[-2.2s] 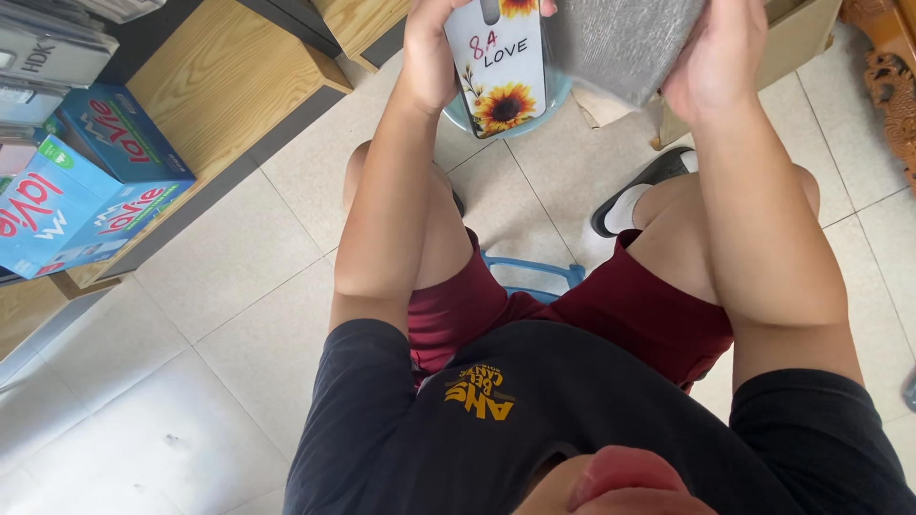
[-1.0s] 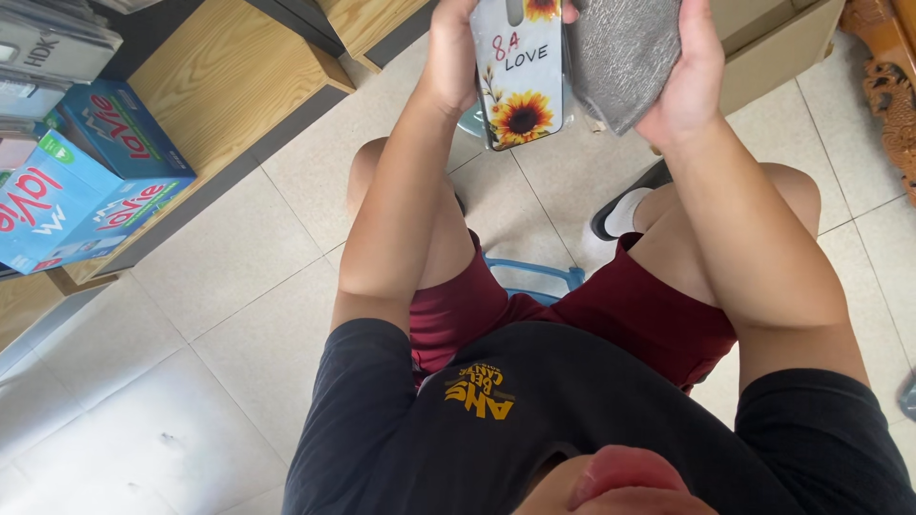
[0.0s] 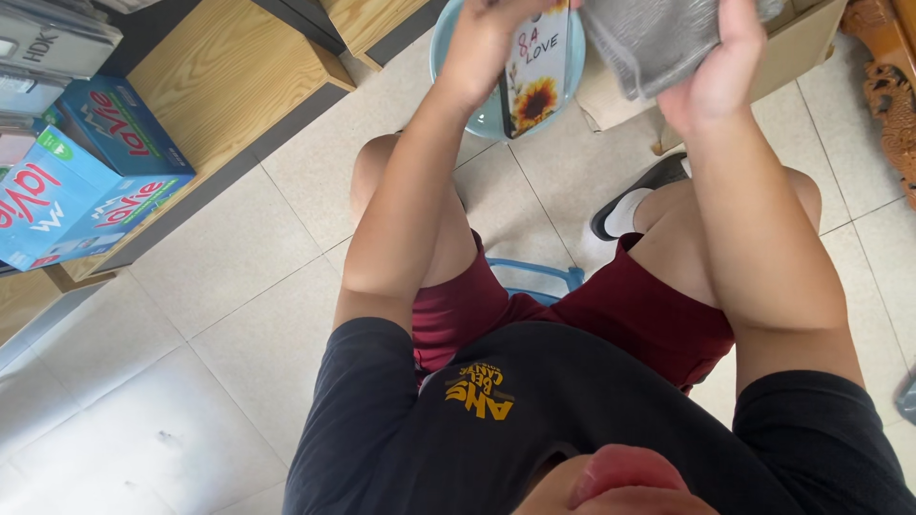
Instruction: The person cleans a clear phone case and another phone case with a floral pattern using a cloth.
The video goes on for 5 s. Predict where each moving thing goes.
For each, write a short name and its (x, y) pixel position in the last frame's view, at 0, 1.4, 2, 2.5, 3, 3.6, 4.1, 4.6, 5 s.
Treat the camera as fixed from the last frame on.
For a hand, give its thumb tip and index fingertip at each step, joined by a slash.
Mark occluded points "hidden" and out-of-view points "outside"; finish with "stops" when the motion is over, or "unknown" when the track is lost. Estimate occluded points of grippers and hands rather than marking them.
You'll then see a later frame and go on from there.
sunflower-print phone case: (537, 54) (555, 8) (545, 40) (487, 40) outside (589, 39) (530, 15) outside outside
gray cloth: (655, 31) (683, 22) (641, 26) (546, 29) outside (648, 19) (598, 62) (602, 60) outside
left hand: (555, 3)/(566, 6) (566, 1)/outside (618, 47)/(635, 15) outside outside outside outside outside outside
right hand: outside outside (632, 14)/outside (565, 67)/(508, 57) outside (623, 10)/outside (564, 56)/(547, 37) (583, 22)/(577, 20) outside

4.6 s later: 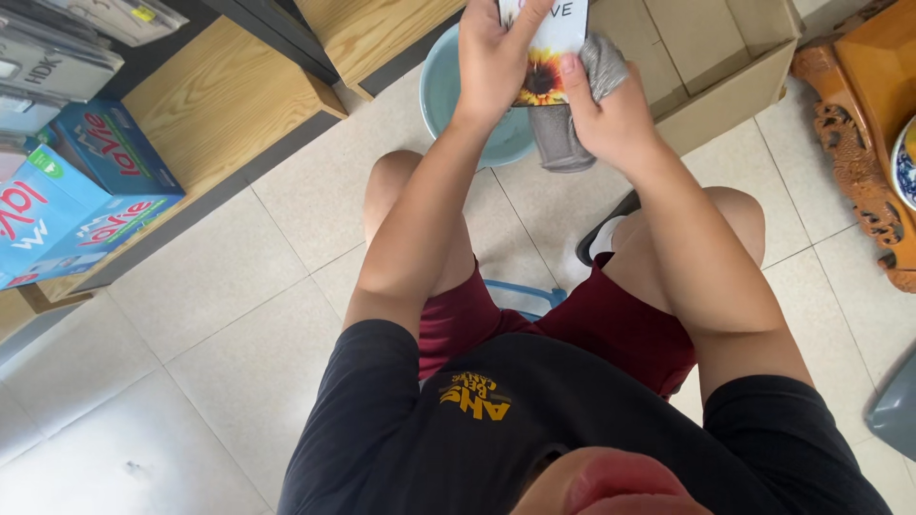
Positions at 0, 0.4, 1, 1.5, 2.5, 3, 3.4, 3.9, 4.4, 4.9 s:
sunflower-print phone case: (547, 26) (526, 13) (585, 48) (529, 6) (542, 15) (535, 10) (504, 14) (583, 68) (543, 29) (548, 30)
gray cloth: (584, 93) (648, 31) (635, 57) (581, 81) (582, 81) (586, 75) (618, 39) (646, 41) (587, 74) (636, 39)
left hand: outside/(531, 7) outside/(480, 16) (603, 25)/(558, 37) outside outside/(505, 10) outside outside (595, 48)/(562, 57) outside/(506, 22) outside/(518, 22)
right hand: (566, 59)/(560, 58) outside/(664, 4) (611, 42)/(589, 34) (589, 40)/(573, 39) (561, 73)/(550, 42) (567, 70)/(552, 68) (656, 24)/outside (623, 37)/(610, 14) (563, 71)/(553, 47) (655, 22)/(649, 1)

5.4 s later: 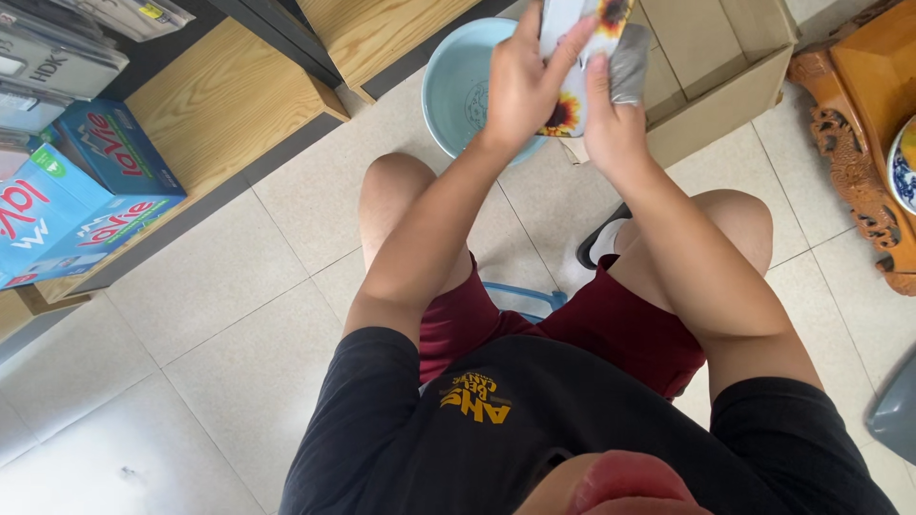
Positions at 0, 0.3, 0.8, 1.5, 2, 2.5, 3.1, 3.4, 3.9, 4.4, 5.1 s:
sunflower-print phone case: (581, 60) (539, 35) (537, 24) (537, 59) (561, 45) (603, 61) (602, 80) (549, 47) (588, 80) (625, 112) (549, 31)
gray cloth: (628, 63) (585, 82) (599, 52) (571, 87) (592, 58) (643, 56) (683, 39) (686, 54) (558, 59) (687, 49) (584, 50)
left hand: (589, 32)/(563, 26) outside/(504, 28) (563, 1)/outside outside (565, 24)/outside (614, 62)/outside (627, 73)/(617, 8) outside/(575, 14) (562, 49)/(597, 62) (640, 96)/(664, 53) (559, 14)/(562, 46)
right hand: (600, 57)/(601, 40) (558, 79)/(549, 58) (562, 76)/(556, 74) (524, 148)/(510, 123) (560, 127)/(565, 69) (627, 74)/(627, 25) (734, 28)/outside (683, 53)/(651, 61) (542, 127)/(555, 47) (688, 48)/outside (569, 102)/(594, 33)

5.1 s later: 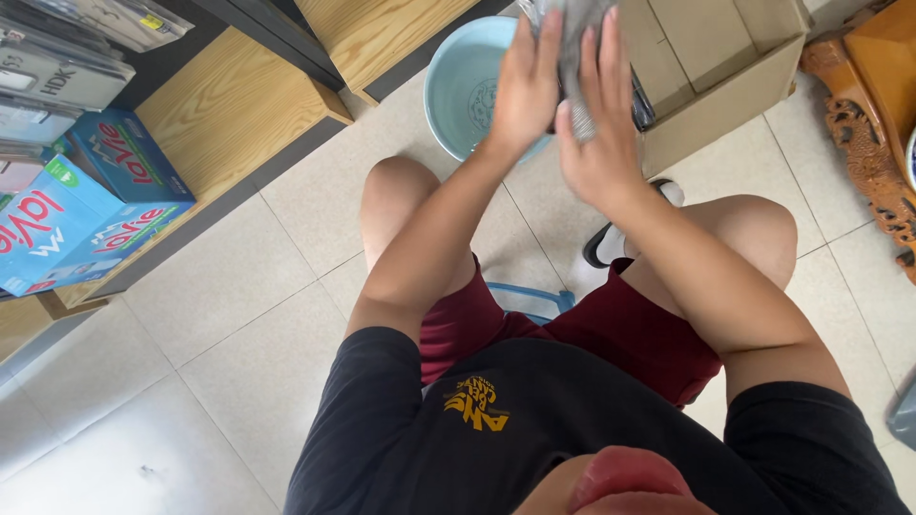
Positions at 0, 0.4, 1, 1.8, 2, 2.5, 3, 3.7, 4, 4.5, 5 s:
sunflower-print phone case: (541, 31) (598, 60) (591, 41) (573, 106) (568, 122) (611, 86) (612, 89) (613, 94) (625, 86) (515, 32) (555, 47)
gray cloth: (577, 50) (627, 53) (681, 37) (531, 66) (583, 63) (678, 28) (549, 70) (663, 39) (744, 30) (555, 63) (590, 82)
left hand: (550, 15)/(556, 46) (605, 70)/(601, 53) (582, 25)/outside (555, 47)/(558, 24) (578, 65)/(584, 36) (628, 68)/(633, 30) (519, 6)/(560, 11) (613, 79)/(637, 49) (625, 97)/(628, 83) (527, 3)/(530, 25) (569, 50)/(558, 61)
right hand: (563, 104)/(587, 33) (614, 74)/(655, 1) outside (531, 136)/(521, 66) (589, 86)/(589, 3) (699, 11)/(634, 5) (519, 145)/(528, 62) (662, 37)/outside outside (520, 113)/(535, 31) (576, 87)/(606, 6)

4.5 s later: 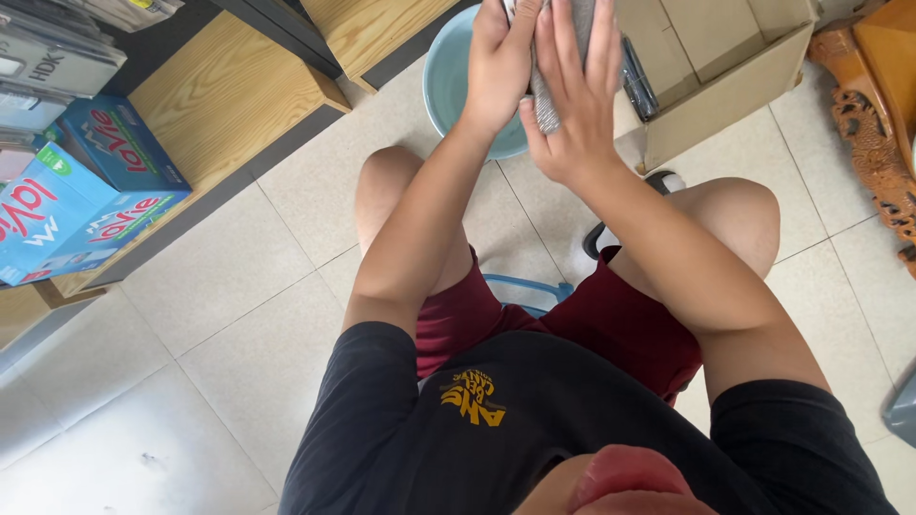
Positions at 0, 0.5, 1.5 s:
sunflower-print phone case: (521, 17) (562, 32) (574, 35)
gray cloth: (561, 50) (597, 70) (662, 36)
left hand: outside/(537, 10) (576, 35)/(564, 48) (575, 6)/outside
right hand: (524, 102)/(542, 16) (583, 75)/outside outside

